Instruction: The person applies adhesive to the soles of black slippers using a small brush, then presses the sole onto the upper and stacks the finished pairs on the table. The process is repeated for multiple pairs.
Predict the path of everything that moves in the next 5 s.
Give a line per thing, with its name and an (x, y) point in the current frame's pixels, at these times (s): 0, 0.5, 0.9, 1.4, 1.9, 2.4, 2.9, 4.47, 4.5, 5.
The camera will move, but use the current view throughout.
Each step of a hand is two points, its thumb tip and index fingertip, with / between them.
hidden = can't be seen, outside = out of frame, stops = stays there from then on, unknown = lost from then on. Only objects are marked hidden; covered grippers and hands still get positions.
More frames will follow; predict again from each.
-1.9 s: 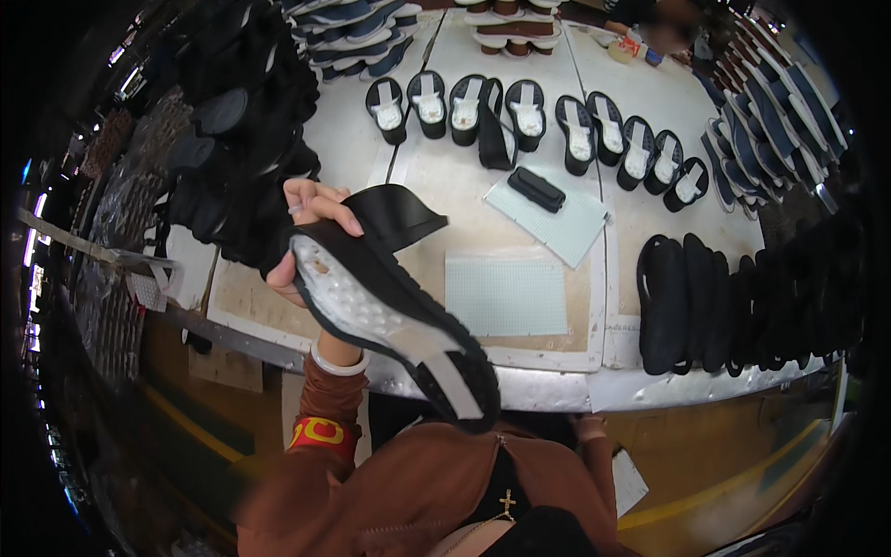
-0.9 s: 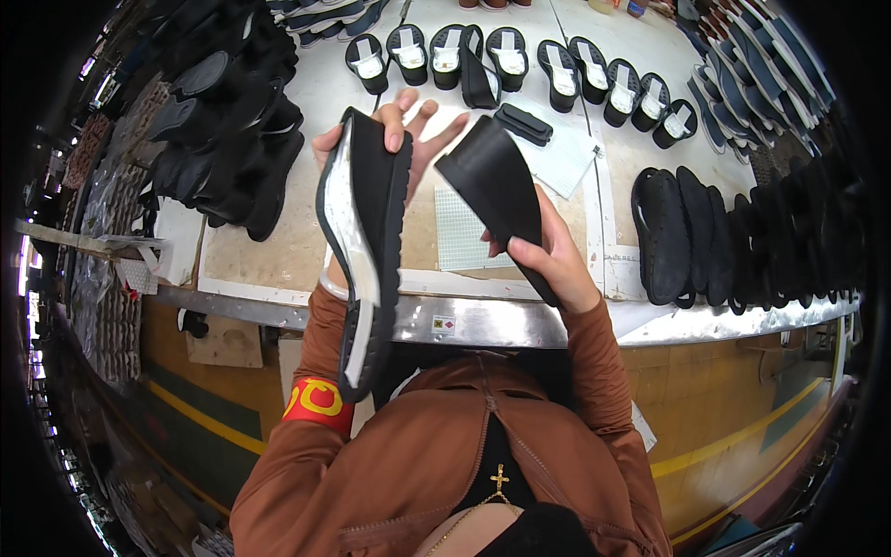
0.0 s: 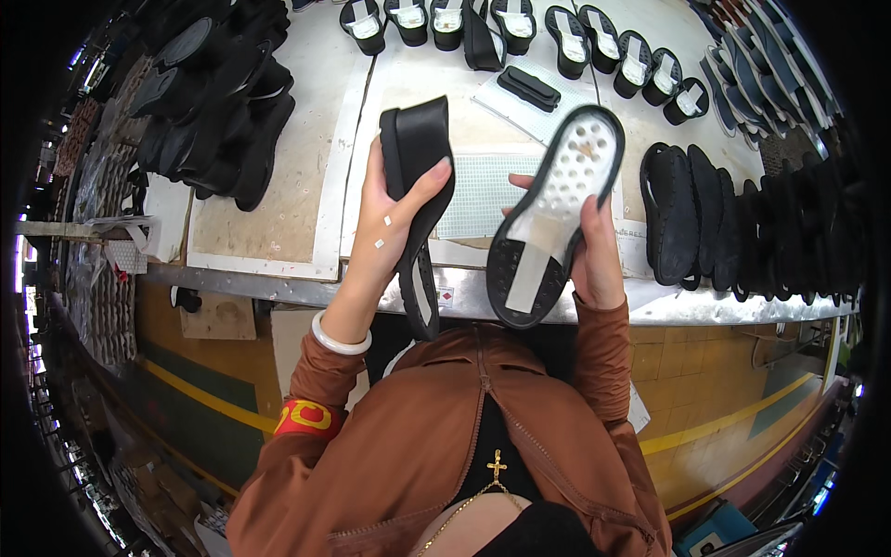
black wedge sole with white insert: (419, 209) (444, 196) (441, 202) (440, 206) (437, 199) (300, 208) (274, 214) (321, 206) stops
black wedge sole with white insert: (554, 216) (527, 199) (520, 205) (513, 208) (517, 201) (494, 123) (347, 185) stops
left hand: (447, 170)/(418, 135) (484, 150)/(434, 105) (480, 159)/(430, 112) (426, 130)/(408, 114) (422, 127)/(423, 106) (238, 158)/(320, 129) (235, 164)/(296, 141) (308, 179)/(315, 174) stops
right hand: (594, 188)/(554, 159) (526, 161)/(550, 127) (515, 160)/(543, 127) (514, 158)/(533, 132) (531, 159)/(546, 129) (494, 132)/(520, 108) (398, 270)/(380, 227) (566, 162)/(568, 148) (548, 155)/(550, 143) (446, 166)/(446, 156)

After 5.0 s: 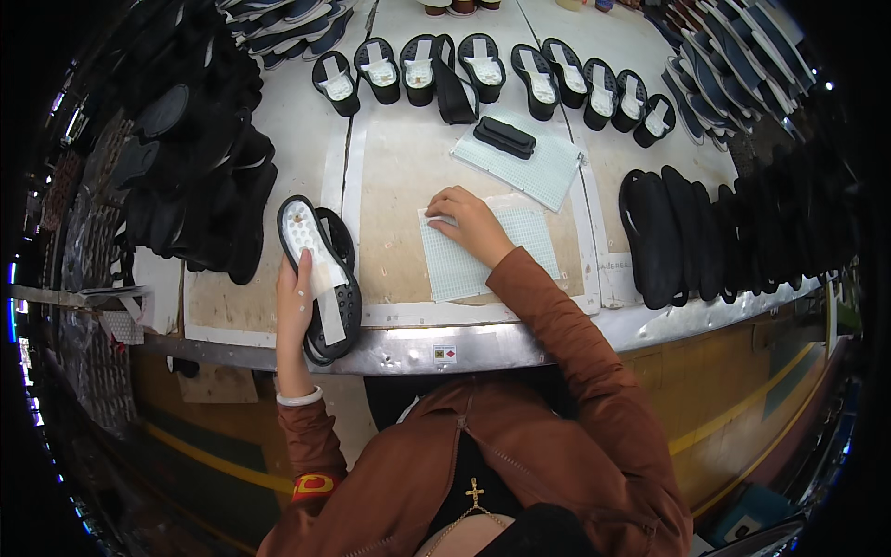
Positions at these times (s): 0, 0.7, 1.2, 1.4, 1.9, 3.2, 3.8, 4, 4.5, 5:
black wedge sole with white insert: (320, 276) (318, 278) (315, 279) (316, 278) (316, 275) (467, 260) (482, 259) (487, 259) (485, 274) (376, 241)
left hand: (303, 251)/(307, 244) (302, 255)/(302, 246) (300, 255)/(302, 246) (302, 255)/(303, 246) (299, 253)/(302, 244) (455, 236)/(445, 208) unknown
right hand: (432, 225)/(431, 215) (438, 231)/(431, 222) (437, 231)/(431, 223) (436, 230)/(431, 223) (435, 225)/(435, 219) (485, 275)/(491, 269) (487, 292)/(488, 287) (490, 288)/(498, 285) (491, 284)/(499, 269) (514, 276)/(513, 268)

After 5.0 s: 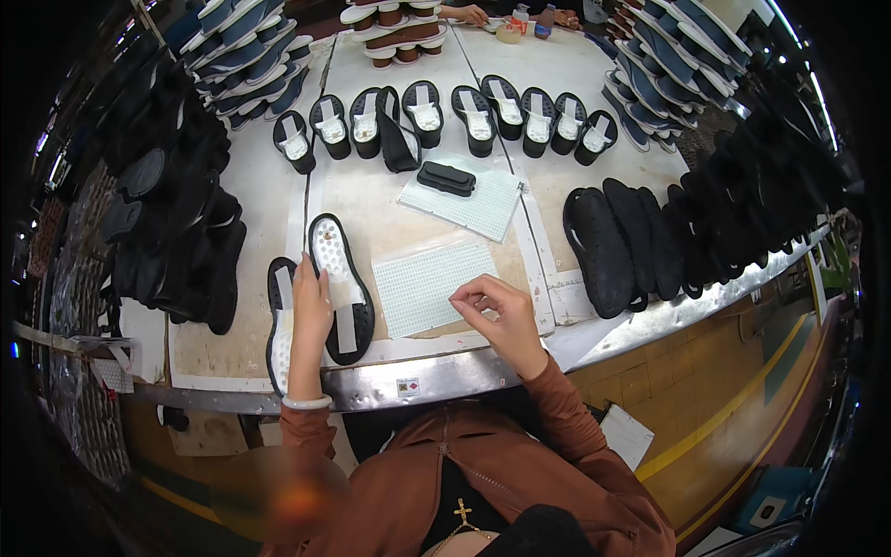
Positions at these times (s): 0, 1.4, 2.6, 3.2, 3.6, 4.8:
black wedge sole with white insert: (341, 288) (334, 276) (334, 276) (334, 276) (334, 276) (629, 211)
black wedge sole with white insert: (283, 324) (432, 267) (432, 279) (299, 272) (327, 265) (643, 193)
left hand: (324, 271)/(309, 255) (413, 333)/(387, 277) (411, 336)/(389, 293) (280, 291)/(321, 272) (351, 284)/(318, 285) (386, 315)/(381, 286)
right hand: (460, 306)/(458, 299) (451, 261)/(453, 256) (494, 277)/(504, 231) (334, 215)/(328, 192) (362, 265)/(371, 256) (638, 181)/(656, 211)

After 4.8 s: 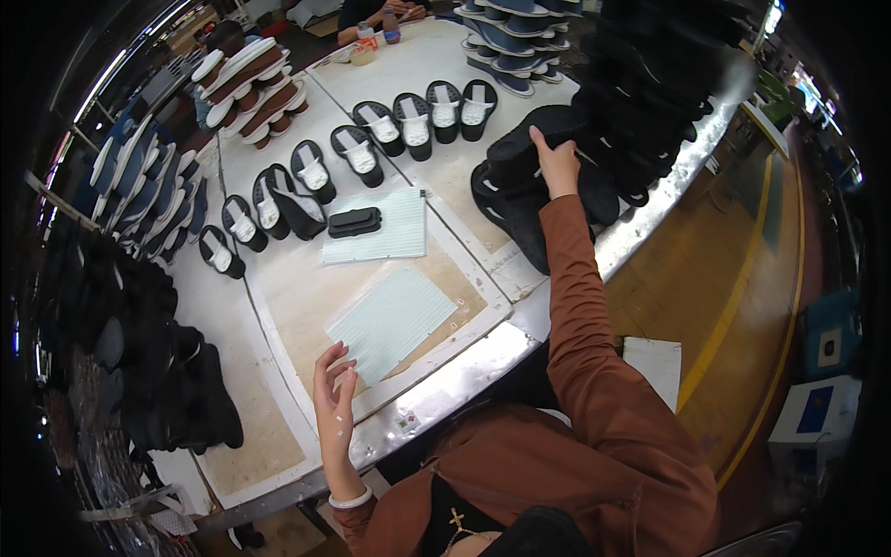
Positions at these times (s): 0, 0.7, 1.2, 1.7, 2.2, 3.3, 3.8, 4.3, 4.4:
black wedge sole with white insert: (125, 405) (125, 405) (139, 405) (268, 390) (321, 374) (333, 376) (305, 354) (321, 356) (324, 357)
black wedge sole with white insert: (113, 391) (113, 391) (123, 398) (294, 422) (356, 362) (362, 354) (394, 297) (387, 320) (388, 322)
left hand: (353, 370)/(339, 347) (171, 421)/(128, 431) (152, 394)/(110, 389) (264, 453)/(230, 409) (358, 460)/(292, 356) (338, 366)/(323, 326) (333, 373)/(266, 331) (345, 367)/(279, 325) (348, 367)/(284, 325)
right hand: (529, 128)/(565, 145) (573, 170)/(580, 170) (535, 207)/(541, 209) (372, 424)/(332, 344) (367, 405)/(365, 296) (412, 334)/(353, 346) (396, 313)/(398, 282) (378, 328)/(388, 305) (378, 324)/(388, 308)

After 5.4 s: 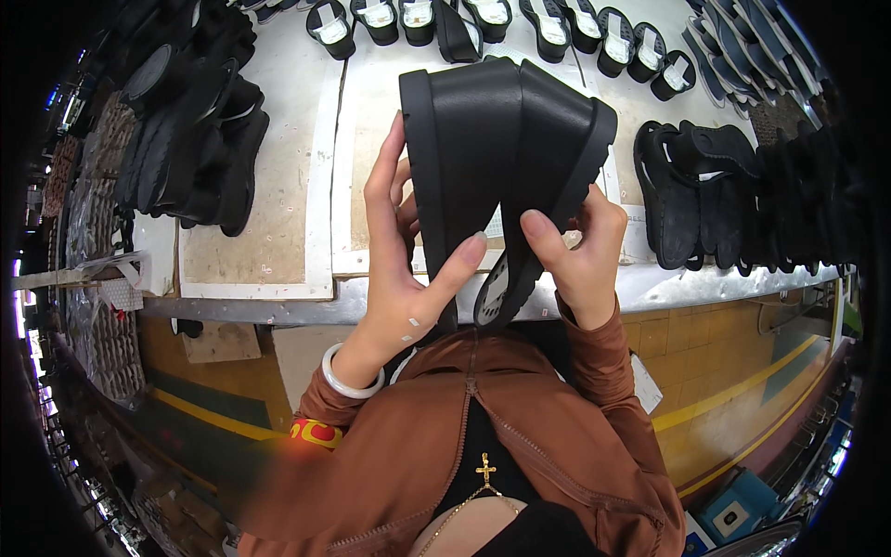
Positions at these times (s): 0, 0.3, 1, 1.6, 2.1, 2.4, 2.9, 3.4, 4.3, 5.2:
black wedge sole with white insert: (457, 181) (456, 184) (416, 213) (417, 201) (442, 202) (333, 199) (316, 211) stops
black wedge sole with white insert: (548, 181) (551, 184) (530, 214) (498, 212) (519, 208) (404, 184) (360, 190) stops
left hand: (478, 243)/(381, 127) (486, 247)/(378, 130) (393, 186)/(426, 146) (424, 215)/(454, 204) (419, 195)/(447, 184) (322, 182)/(326, 173) (307, 201)/(293, 194) stops
right hand: (508, 215)/(533, 156) (508, 217)/(535, 160) (573, 157)/(519, 157) (528, 181)/(483, 178) (526, 171)/(489, 158) (415, 128)/(421, 111) (443, 145)/(439, 135) (432, 167)/(430, 155) (394, 180)/(395, 172) (365, 210)/(370, 196)

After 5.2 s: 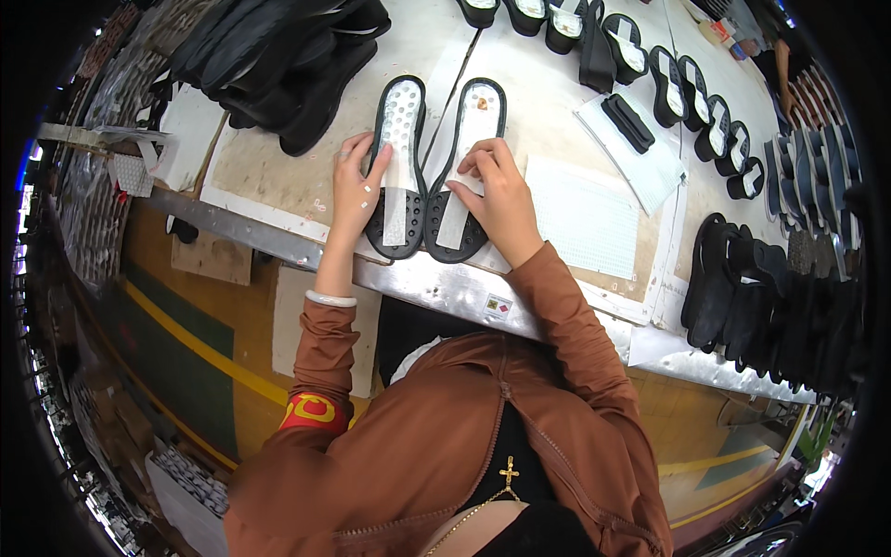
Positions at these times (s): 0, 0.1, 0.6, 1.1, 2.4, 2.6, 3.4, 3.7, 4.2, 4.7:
black wedge sole with white insert: (397, 167) (398, 168) (398, 167) (401, 169) (421, 157) (462, 173) (583, 290) (634, 332) (655, 338) (670, 355)
black wedge sole with white insert: (466, 167) (466, 167) (466, 167) (466, 167) (514, 165) (708, 176) (627, 244) (686, 318) (696, 347) (701, 335)
left hand: (389, 148)/(377, 137) (377, 144)/(377, 137) (362, 150)/(377, 136) (364, 154)/(376, 137) (397, 163)/(400, 121) (426, 154)/(454, 132) (592, 241)/(598, 214) (652, 303)/(652, 263) (658, 358)/(669, 299) (708, 315)/(689, 217)
right hand: (454, 186)/(469, 175) (458, 178)/(469, 169) (377, 176)/(378, 166) (385, 174)/(387, 160) (531, 172)/(555, 133) (638, 171)/(713, 153) (670, 299)/(705, 274) (732, 347)/(724, 309) (733, 368)/(727, 335) (670, 391)/(691, 337)

